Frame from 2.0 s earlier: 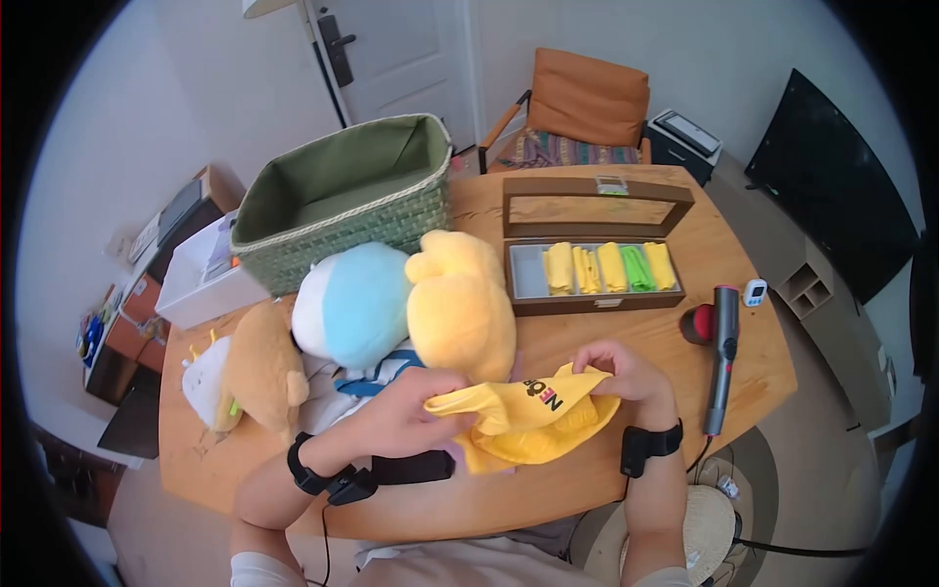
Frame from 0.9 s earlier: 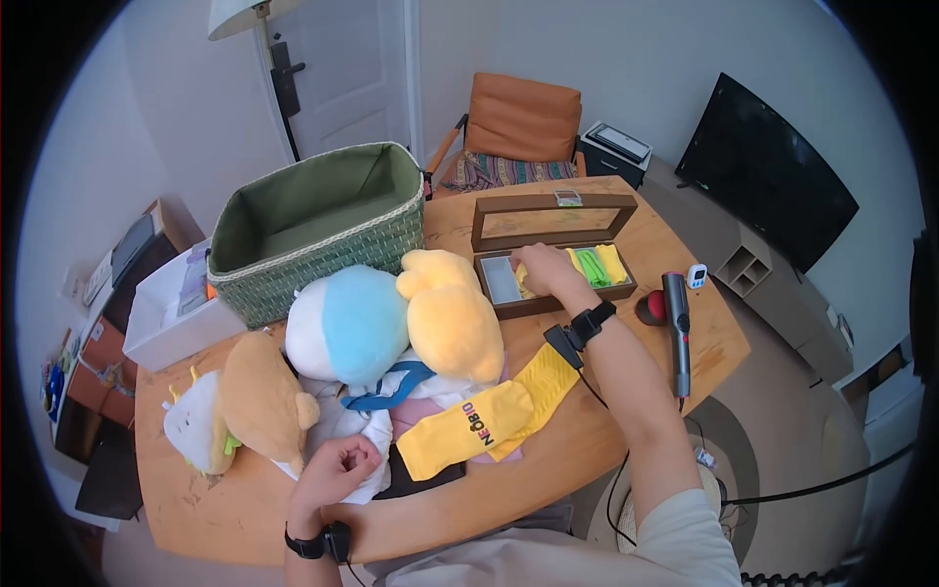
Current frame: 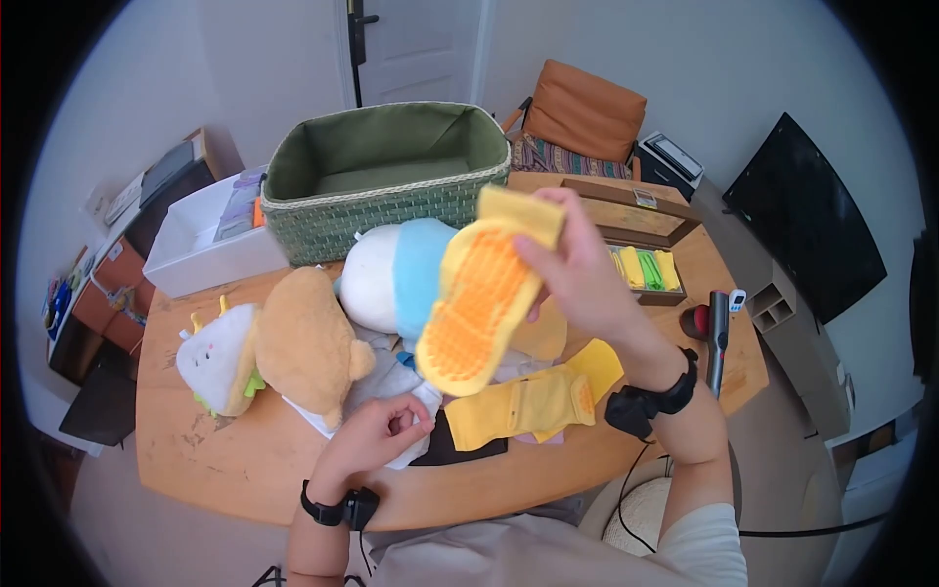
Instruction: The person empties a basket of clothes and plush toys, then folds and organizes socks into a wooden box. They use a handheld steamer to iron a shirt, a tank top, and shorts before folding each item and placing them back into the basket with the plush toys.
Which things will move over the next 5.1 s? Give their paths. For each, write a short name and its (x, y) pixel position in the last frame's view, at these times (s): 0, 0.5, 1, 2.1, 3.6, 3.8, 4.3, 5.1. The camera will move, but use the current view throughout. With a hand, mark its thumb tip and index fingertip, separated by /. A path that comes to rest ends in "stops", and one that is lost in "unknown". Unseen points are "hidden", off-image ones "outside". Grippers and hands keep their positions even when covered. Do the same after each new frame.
yellow sock with orange sole: (481, 298) (443, 377) stops
yellow sock: (555, 399) (549, 402) (513, 376) (498, 388) stops
yellow sock: (612, 266) (612, 266) (612, 266) (613, 266) (646, 293) (599, 348) stops
yellow sock: hidden hidden hidden hidden (655, 329) (655, 329) (636, 305) (601, 376)
right hand: (533, 223)/(526, 206) (580, 397)/(591, 380) (556, 372)/(552, 352) (617, 273)/(617, 257) (651, 267)/(649, 275) (642, 307)/(642, 303) (648, 297)/(642, 300) (638, 287)/(643, 275)

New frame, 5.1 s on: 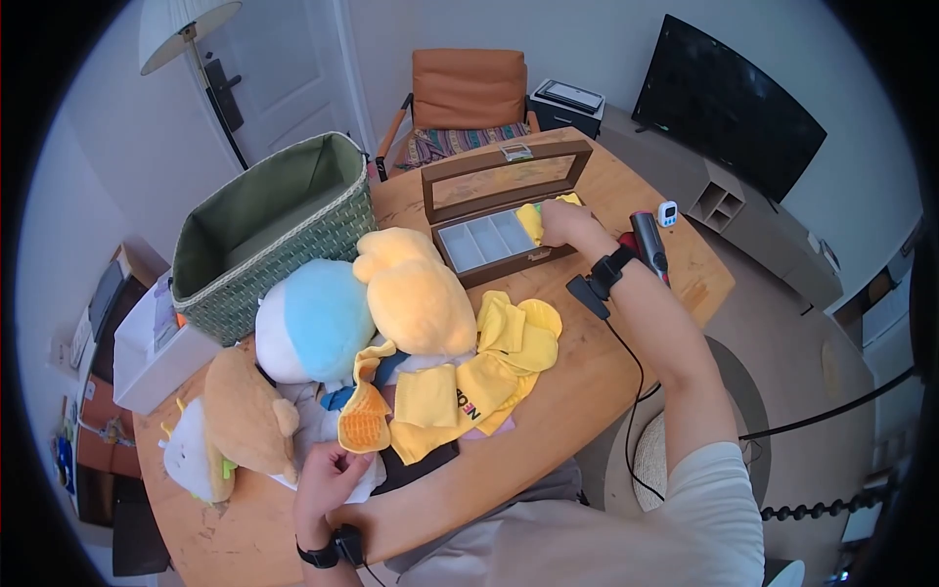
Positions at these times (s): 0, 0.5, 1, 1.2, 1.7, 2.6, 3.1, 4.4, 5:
pair of yellow logo socks: (530, 222) (530, 221) (529, 213) (582, 303) (510, 293) (289, 381) stops
green grip sock: (546, 211) (546, 211) (546, 211) (546, 211) (546, 213) (545, 215) (547, 213) (473, 423) (473, 423)
green grip sock: hidden hidden hidden hidden hidden hidden hidden (493, 227) (465, 373)
right hand: (546, 242)/(549, 227) (543, 229)/(544, 218) (539, 178)/(552, 198) (548, 262)/(581, 268) (488, 237)/(501, 271) (558, 227)/(549, 208) (551, 222)/(546, 202) (509, 191)/(505, 195) (584, 221)/(590, 214)

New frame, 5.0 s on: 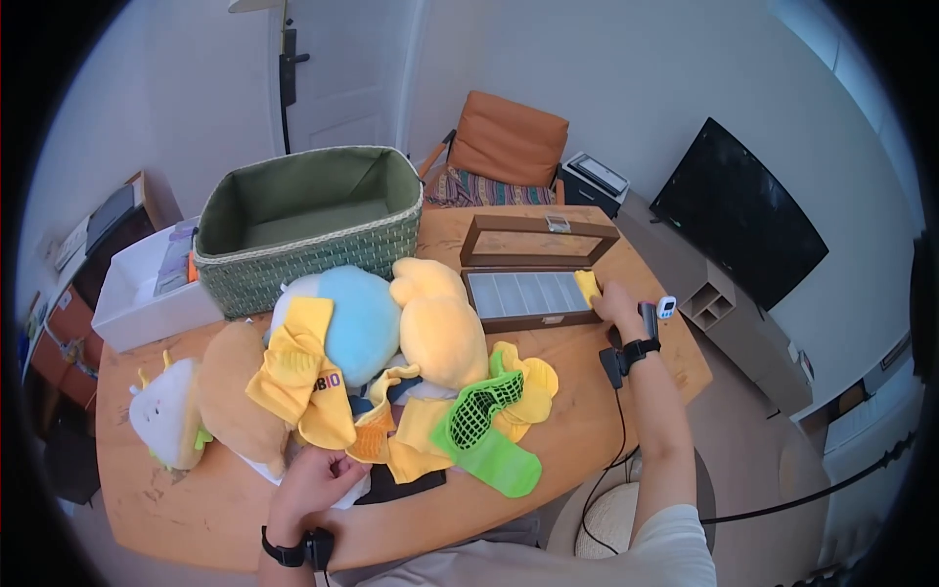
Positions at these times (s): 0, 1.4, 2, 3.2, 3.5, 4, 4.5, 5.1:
pair of yellow logo socks: (588, 286) (510, 345) (537, 378) stops
wooden box with glass lid: (534, 291) (534, 291) (534, 291) (548, 248) stops
left hand: (365, 469)/(349, 478) (366, 470)/(345, 478) (367, 468)/(347, 479) (366, 470)/(352, 475) (367, 469)/(350, 477) (366, 468)/(343, 475) (355, 515)/(344, 511) (370, 516)/(354, 515)
right hand: (594, 298)/(600, 293) (524, 345)/(510, 320) (546, 306)/(540, 292) (540, 270)/(557, 264) (540, 266)/(552, 257) (514, 416)/(515, 401) (548, 428)/(549, 429) (526, 432)/(534, 436)

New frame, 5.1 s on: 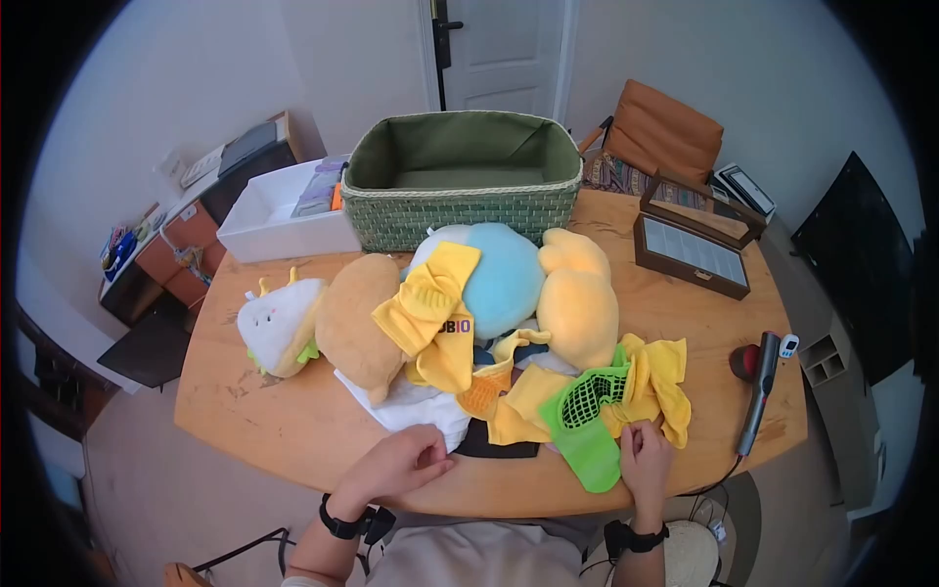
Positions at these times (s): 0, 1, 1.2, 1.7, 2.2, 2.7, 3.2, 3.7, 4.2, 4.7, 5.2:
left hand: (450, 467)/(434, 461) (455, 482)/(445, 473) (457, 484)/(448, 477) (451, 482)/(444, 472) (205, 296)/(228, 186) (415, 315)/(358, 332) (408, 304)/(360, 327) (405, 302)/(358, 325) (411, 318)/(362, 339) unknown
right hand: (627, 431)/(633, 437) (628, 432)/(633, 437) (628, 431)/(634, 436) (651, 425)/(654, 430) (814, 293)/(766, 204) (719, 276)/(715, 319) (693, 274)/(704, 322) (699, 281)/(705, 327) (719, 305)/(716, 339) unknown

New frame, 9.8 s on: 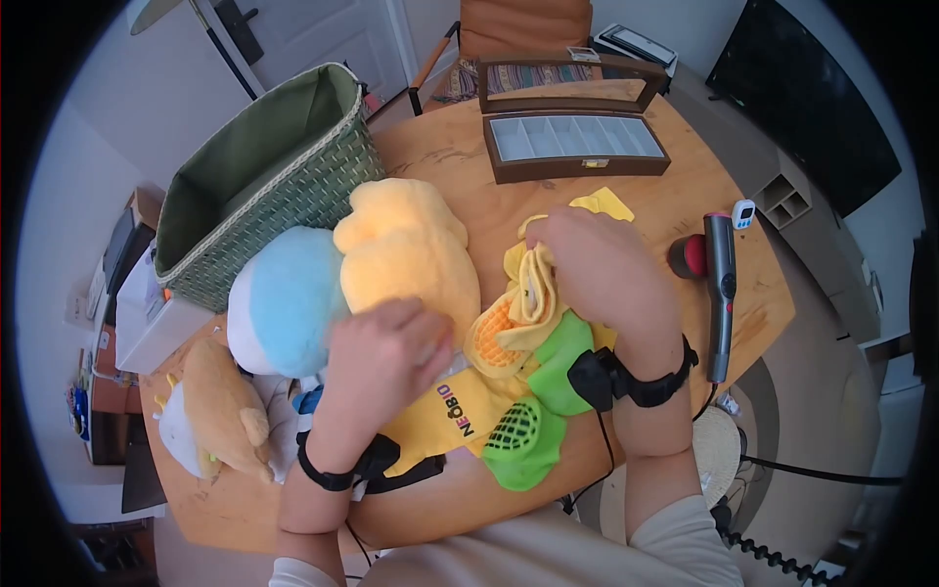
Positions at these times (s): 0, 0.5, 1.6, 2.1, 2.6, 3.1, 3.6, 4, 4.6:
yellow sock with logo: (445, 415) (445, 415) (372, 462) (468, 285) (477, 297) stops
yellow sock with orange sole: (502, 330) (498, 351) stops
yellow sock: (537, 286) (505, 303) (453, 327) (453, 327) (453, 327) (453, 327) (453, 327) hidden hidden
blue and white plush toy: (289, 301) (289, 301) (289, 301) (289, 301) (273, 284) (258, 330) (304, 321) (317, 302) (254, 274)
left hand: (434, 347)/(441, 321) (505, 402)/(482, 391) (380, 364)/(366, 363) (239, 390)/(230, 391) (250, 395)/(241, 394) (231, 380)/(206, 347) (323, 377)/(285, 279) (295, 343)/(288, 277) (181, 358)/(141, 290)
right hand: (548, 259)/(538, 243) (518, 256)/(512, 230) (410, 458)/(374, 412) (547, 307)/(496, 241) (296, 351)/(266, 321) (282, 336)/(250, 315) (312, 347)/(275, 322) (328, 354)/(330, 325) (300, 319)/(321, 242)

